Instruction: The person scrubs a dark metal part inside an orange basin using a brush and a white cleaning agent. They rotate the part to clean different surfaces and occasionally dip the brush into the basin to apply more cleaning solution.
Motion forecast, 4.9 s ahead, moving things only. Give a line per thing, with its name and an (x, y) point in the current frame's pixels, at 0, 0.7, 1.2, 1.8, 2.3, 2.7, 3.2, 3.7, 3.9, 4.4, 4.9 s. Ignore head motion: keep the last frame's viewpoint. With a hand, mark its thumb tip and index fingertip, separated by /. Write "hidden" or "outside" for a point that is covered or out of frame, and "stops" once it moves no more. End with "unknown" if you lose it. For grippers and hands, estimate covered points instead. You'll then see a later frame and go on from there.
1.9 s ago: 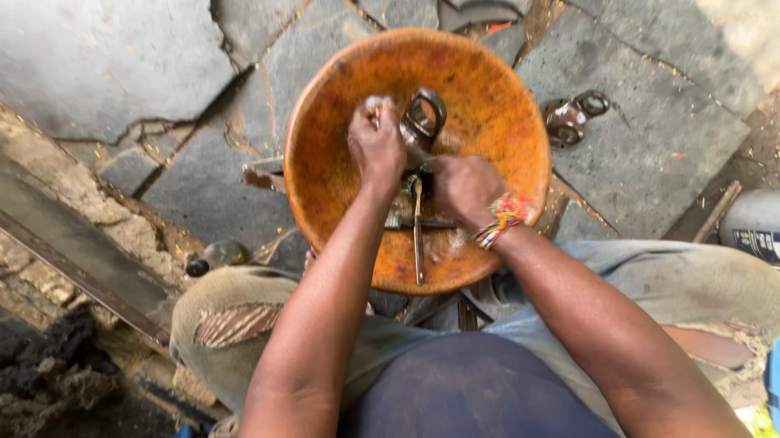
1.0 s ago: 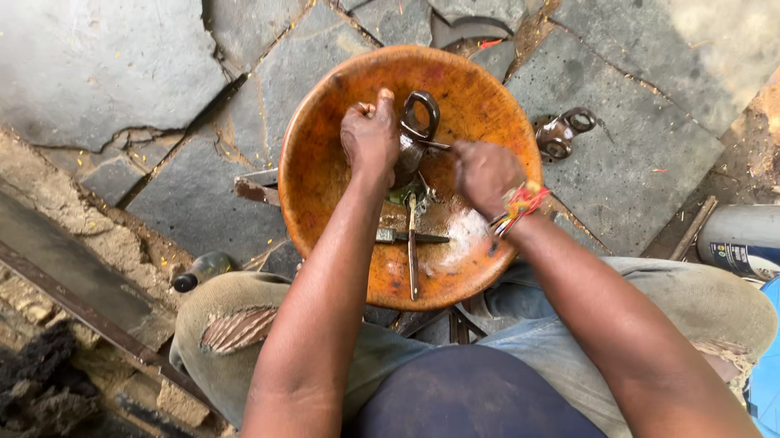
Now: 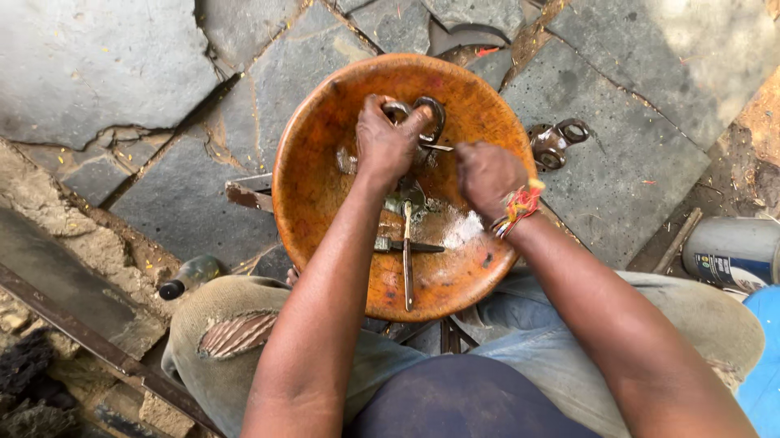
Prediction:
dark metal yoke part: (417, 130) (422, 130) (417, 129) (417, 143) (411, 141) (404, 145) (399, 145) (400, 149) (400, 151) (387, 161) (385, 166)
knife with yellow handle: (444, 147) (440, 146) (430, 160) (420, 185) (411, 181) (391, 192) (389, 194) (382, 203) (395, 185) (402, 184) (388, 195)
left hand: (427, 112)/(392, 102) (431, 115)/(399, 104) (427, 113)/(396, 103) (416, 125)/(394, 113) (402, 137)/(388, 122) (381, 140)/(374, 133) (378, 148)/(372, 149) (379, 148)/(369, 152) (380, 153)/(369, 156) (372, 152)/(367, 168) (355, 157)/(368, 157)
right hand: (461, 158)/(461, 166) (452, 152)/(458, 165) (446, 164)/(441, 167) (432, 193)/(427, 198) (414, 192)/(414, 201) (397, 198)/(403, 208) (398, 192)/(399, 206) (396, 212)/(396, 220) (405, 190)/(398, 191) (413, 203)/(414, 198) (409, 203)/(399, 212)

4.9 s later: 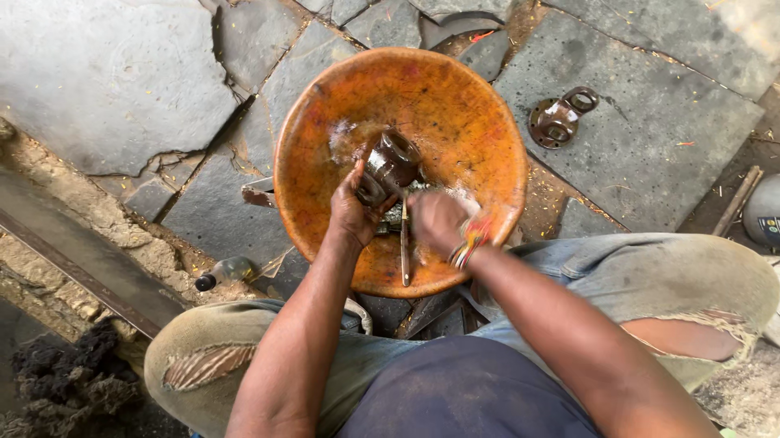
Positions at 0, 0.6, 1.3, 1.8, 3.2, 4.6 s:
knife with yellow handle: (401, 195) (403, 197) (393, 197) (388, 195) (391, 191) (413, 176)
left hand: (357, 162)/(372, 161) (351, 154)/(368, 157) (348, 152)/(371, 152) (341, 149)/(366, 150) (346, 152)/(367, 149) (359, 150)/(376, 154)
right hand: (422, 200)/(414, 210) (417, 217)/(412, 204) (427, 221)/(403, 201) (410, 213)/(394, 193) (413, 217)/(395, 193) (432, 199)/(421, 179)

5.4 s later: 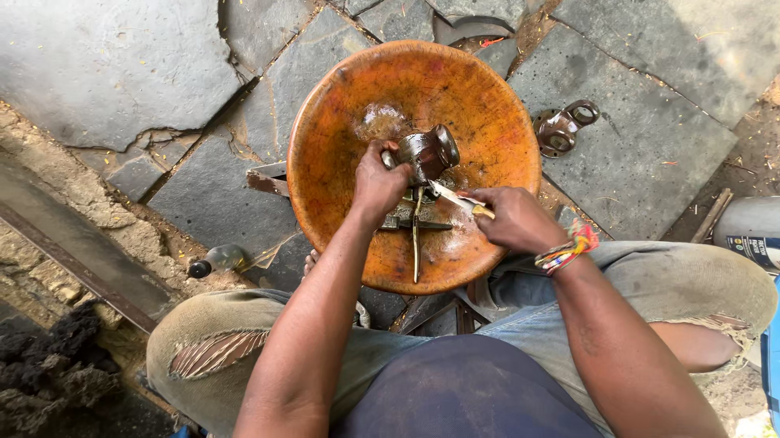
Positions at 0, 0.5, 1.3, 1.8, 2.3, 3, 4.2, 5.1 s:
dark metal yoke part: (423, 155) (408, 151) (402, 158) (401, 160) (399, 158) (400, 157) (409, 161) (402, 167)
knife with yellow handle: (461, 201) (434, 176) stops
dirty toothbrush: (416, 235) (408, 243) (404, 195) (394, 187) (396, 183) (389, 179) (398, 167) (394, 190)
left hand: (406, 171)/(397, 150) (390, 155)/(381, 144) (367, 137)/(377, 140) (359, 147)/(374, 142) (354, 148)/(372, 143) (357, 146)/(373, 142) (367, 138)/(380, 136) (364, 153)/(377, 159)
right hand: (479, 218)/(461, 194) (400, 247)/(419, 232) (408, 219)/(397, 191) (403, 214)/(390, 187) (405, 214)/(391, 178) (399, 209)/(386, 177) (395, 196)/(393, 165) (408, 217)/(391, 184)

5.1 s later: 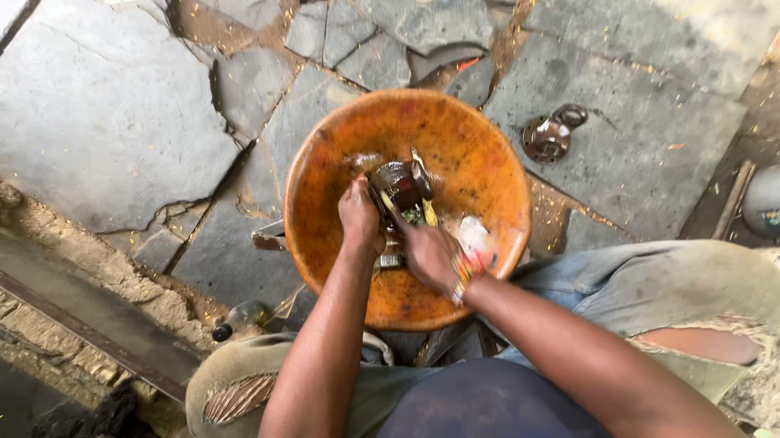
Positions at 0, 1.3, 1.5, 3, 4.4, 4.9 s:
dirty toothbrush: (394, 212) (398, 188) (391, 198) (385, 203) (436, 203) (421, 218)
left hand: (362, 180)/(375, 183) (374, 181)/(381, 179) (369, 178)/(379, 180) (358, 186)/(374, 196) (380, 155)/(352, 161) (371, 176)/(353, 181)
right hand: (415, 233)/(393, 204) (424, 205)/(397, 187) (412, 205)/(383, 190) (402, 216)/(382, 205) (461, 228)/(442, 204) (452, 232)/(425, 219)

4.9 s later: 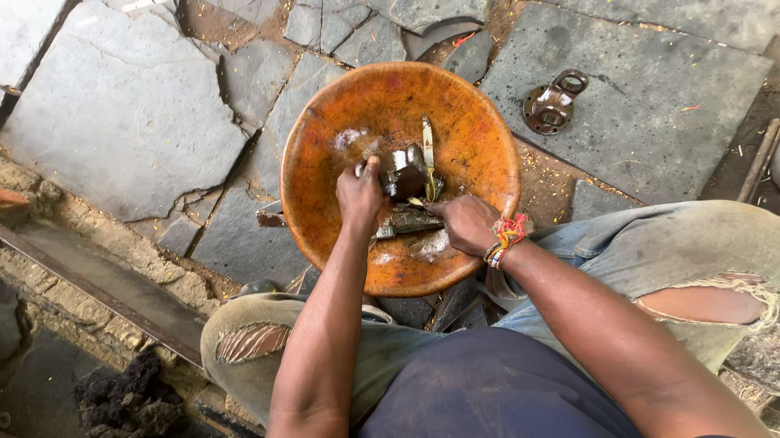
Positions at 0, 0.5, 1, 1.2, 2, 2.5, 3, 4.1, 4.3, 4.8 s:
dark metal yoke part: (400, 175) (398, 162) (396, 153) (394, 159) (402, 151) (422, 143) (409, 151) (403, 163) (406, 151) (400, 167)
dirty toothbrush: (425, 206) (408, 215) (375, 160) (397, 185) (407, 151) (414, 161) (431, 166) (399, 187) (382, 160) (399, 202)
left hand: (374, 166)/(358, 173) (370, 152)/(365, 156) (351, 149)/(370, 152) (354, 155)/(374, 153) (366, 152)/(383, 152) (379, 141)/(391, 138) (366, 143)/(381, 145) (355, 152)/(378, 157) (357, 149)/(380, 158) (355, 164)/(378, 166)
right hand: (457, 218)/(430, 206) (427, 228)/(411, 221) (400, 187)/(380, 163) (417, 207)/(399, 187) (420, 172)/(404, 150) (432, 180)/(408, 156) (455, 192)/(430, 164) (402, 200)/(393, 176) (391, 180)/(385, 161) (407, 206)/(396, 176)

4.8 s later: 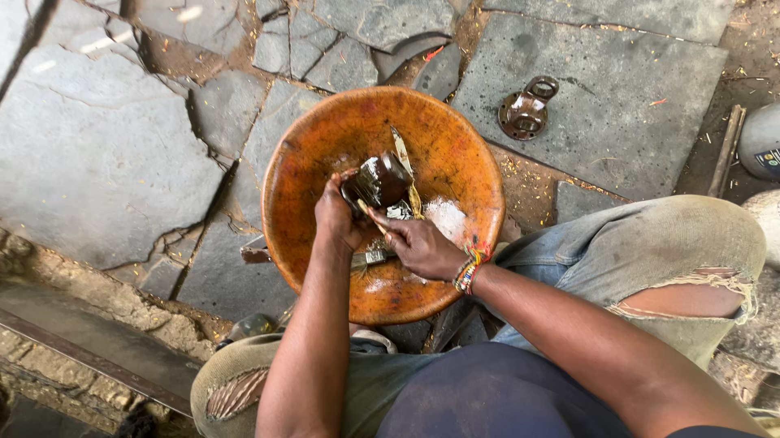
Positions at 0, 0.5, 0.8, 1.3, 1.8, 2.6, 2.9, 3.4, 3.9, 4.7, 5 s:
dark metal yoke part: (377, 184) (382, 175) (375, 176) (375, 181) (381, 193) (362, 184) (355, 181) (364, 180) (356, 174) (371, 175) (367, 169)
dirty toothbrush: (377, 220) (373, 193) (385, 215) (410, 190) (427, 183) (407, 177) (359, 208) (389, 208) (388, 183) (379, 179) (443, 155)
left hand: (331, 185)/(354, 185) (337, 165)/(360, 169) (332, 170)/(358, 173) (365, 188)/(334, 182) (375, 184)/(372, 182) (325, 173)/(341, 169) (322, 165)/(339, 161) (335, 164)/(356, 161) (366, 158)/(368, 157) (356, 158)/(363, 160) (355, 160)/(358, 160)
right hand: (385, 223)/(371, 195) (390, 211)/(375, 189) (406, 232)/(386, 217) (421, 202)/(409, 187) (436, 192)/(419, 172) (426, 197)/(405, 179) (360, 215)/(338, 197) (369, 201)/(355, 181) (400, 195)/(381, 179) (409, 189)/(376, 177) (457, 179)/(445, 147)

